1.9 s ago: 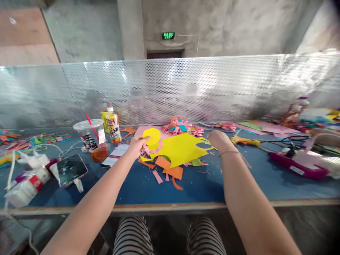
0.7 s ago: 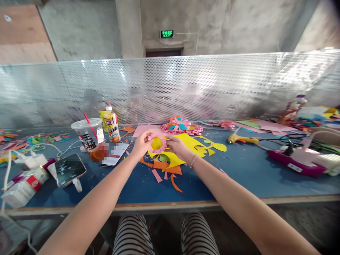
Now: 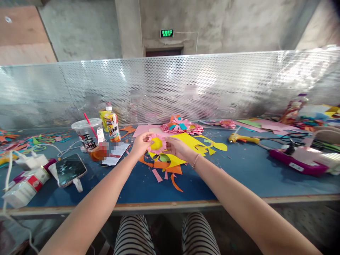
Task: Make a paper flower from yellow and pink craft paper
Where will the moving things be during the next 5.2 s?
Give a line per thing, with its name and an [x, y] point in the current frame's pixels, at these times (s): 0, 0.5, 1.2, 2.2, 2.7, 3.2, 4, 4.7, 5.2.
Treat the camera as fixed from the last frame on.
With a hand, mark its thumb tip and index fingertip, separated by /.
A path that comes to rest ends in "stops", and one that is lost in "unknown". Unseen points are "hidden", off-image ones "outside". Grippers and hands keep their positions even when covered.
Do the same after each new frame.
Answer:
yellow paper circle: [156, 144] [155, 147] [165, 141] [158, 144] [156, 143] [156, 145] [156, 145] [148, 128] [150, 127]
pink paper petal ring: [157, 144] [156, 148] [147, 149] hidden hidden hidden hidden [143, 150] [143, 150]
yellow paper sheet with cutouts: [182, 148] [182, 148] [182, 148] [177, 146] [172, 143] [171, 146] [168, 148] [164, 153] [164, 153]
scissors with yellow and red handles: hidden hidden hidden hidden [177, 152] [181, 148] [188, 142] [178, 135] [168, 142]
left hand: [153, 142]/[154, 134] [153, 141]/[154, 137] [149, 140]/[149, 139] [153, 145]/[152, 147] [152, 145]/[151, 146] [151, 148]/[150, 150] [151, 148]/[150, 150] [149, 133]/[148, 133] [152, 133]/[150, 132]
right hand: [165, 139]/[165, 141] [162, 144]/[163, 144] [171, 141]/[172, 140] [187, 134]/[184, 133] [178, 145]/[173, 142] [173, 154]/[174, 148] [196, 140]/[192, 137] [174, 135]/[173, 132] [163, 141]/[161, 137]

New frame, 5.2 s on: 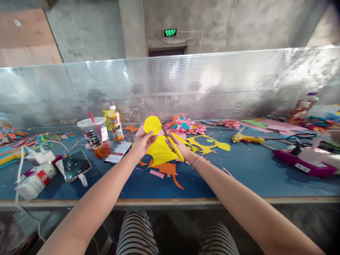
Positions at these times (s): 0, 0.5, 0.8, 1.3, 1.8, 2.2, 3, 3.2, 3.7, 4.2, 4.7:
yellow paper circle: [152, 125] [152, 126] [150, 126] [152, 127] [150, 128] [146, 127] [147, 128] [150, 130] [146, 129] [148, 129] [146, 127]
scissors with yellow and red handles: [169, 140] [168, 138] [166, 139] [166, 140] [164, 140] [163, 141] stops
left hand: [154, 132]/[153, 131] [154, 132]/[153, 131] [152, 130]/[151, 128] [155, 132]/[152, 128] [153, 131]/[149, 128] [147, 128]/[145, 127] [150, 129]/[147, 127] [156, 132]/[152, 131] [150, 129]/[148, 128] [154, 131]/[151, 130] [148, 127]/[146, 127]
right hand: [165, 140]/[163, 135] [164, 139]/[163, 138] [163, 139]/[163, 141] [162, 137]/[161, 142] [162, 137]/[159, 144] [161, 139]/[158, 147] [161, 139]/[159, 148] [162, 138]/[158, 147] [159, 141]/[158, 149] [161, 139]/[162, 150] [159, 141]/[158, 149]

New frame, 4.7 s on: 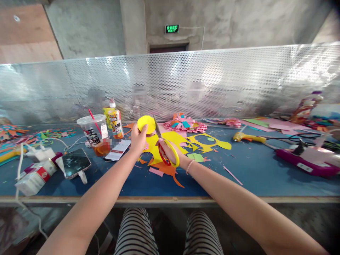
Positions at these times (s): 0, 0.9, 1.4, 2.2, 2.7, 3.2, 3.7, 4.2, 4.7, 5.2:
yellow paper circle: [146, 125] [148, 126] [147, 126] [147, 124] [149, 126] [152, 128] [152, 128] [143, 124] [151, 132] [163, 141]
scissors with yellow and red handles: [162, 140] [162, 140] [162, 141] [162, 140] [163, 140] [163, 140] [164, 139] [164, 140] [182, 143] [188, 143]
left hand: [148, 125]/[146, 125] [150, 126]/[146, 124] [146, 125]/[142, 124] [147, 125]/[142, 124] [149, 126]/[145, 125] [154, 130]/[149, 126] [153, 129]/[148, 126] [144, 125]/[141, 122] [148, 131]/[148, 131] [159, 140]/[156, 139]
right hand: [159, 139]/[158, 147] [159, 139]/[159, 149] [159, 139]/[157, 147] [160, 138]/[156, 148] [160, 137]/[157, 147] [161, 137]/[159, 147] [161, 136]/[159, 146] [159, 139]/[160, 146] [182, 143]/[184, 137] [167, 141]/[169, 142]

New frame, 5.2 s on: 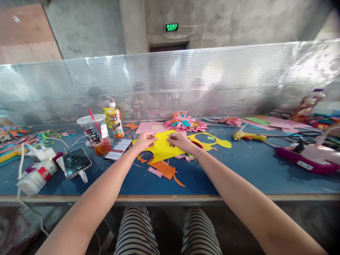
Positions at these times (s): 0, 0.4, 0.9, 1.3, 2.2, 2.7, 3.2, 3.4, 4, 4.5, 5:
yellow paper circle: [162, 140] [164, 139] [167, 145] [170, 148] stops
pink paper petal ring: [145, 145] [146, 146] [147, 146] [152, 140] [162, 142] [163, 141] [163, 140] [163, 139] stops
left hand: [159, 139]/[156, 139] [158, 142]/[157, 143] [146, 144]/[146, 140] [151, 137]/[151, 134] [154, 130]/[156, 131] [160, 141]/[158, 135] [160, 141]/[158, 133] [160, 140]/[157, 132] [159, 135]/[157, 131] [157, 136]/[155, 134] [157, 134]/[154, 133]
right hand: [167, 140]/[168, 141] [168, 141]/[170, 141] [172, 142]/[171, 140] [174, 143]/[172, 142] [165, 142]/[168, 140] [167, 141]/[167, 138] [167, 135]/[172, 139] [166, 134]/[168, 136] [164, 145]/[165, 137] stops

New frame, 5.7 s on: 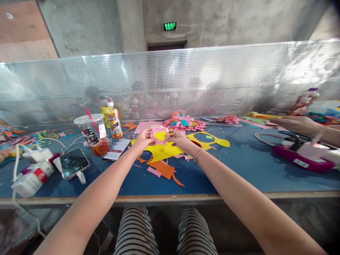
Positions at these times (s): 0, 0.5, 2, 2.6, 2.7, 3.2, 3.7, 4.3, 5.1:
pink paper petal ring: [160, 135] [162, 130] [161, 132] [157, 132] [157, 132] [158, 127] [157, 129] stops
left hand: [158, 139]/[154, 131] [160, 135]/[157, 132] [157, 136]/[152, 126] [155, 132]/[151, 129] [155, 130]/[151, 130] [159, 134]/[156, 132] [160, 138]/[154, 130] stops
right hand: [165, 139]/[167, 134] [162, 139]/[163, 135] [173, 135]/[169, 127] [164, 139]/[161, 137] [163, 140]/[161, 140] [164, 136]/[164, 136] [163, 137]/[161, 138] [163, 136]/[161, 138] [162, 137]/[166, 128]

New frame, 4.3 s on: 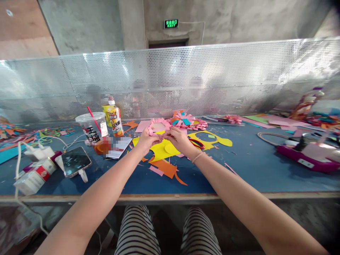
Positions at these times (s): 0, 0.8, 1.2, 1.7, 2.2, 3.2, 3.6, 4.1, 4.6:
left hand: [162, 137]/[156, 126] [165, 138]/[157, 126] [162, 137]/[155, 128] [160, 138]/[156, 133] [161, 139]/[156, 133] [163, 138]/[156, 128] stops
right hand: [165, 135]/[163, 137] [164, 136]/[168, 127] [168, 135]/[166, 126] [164, 139]/[160, 137] [163, 139]/[161, 137] [163, 136]/[167, 127] stops

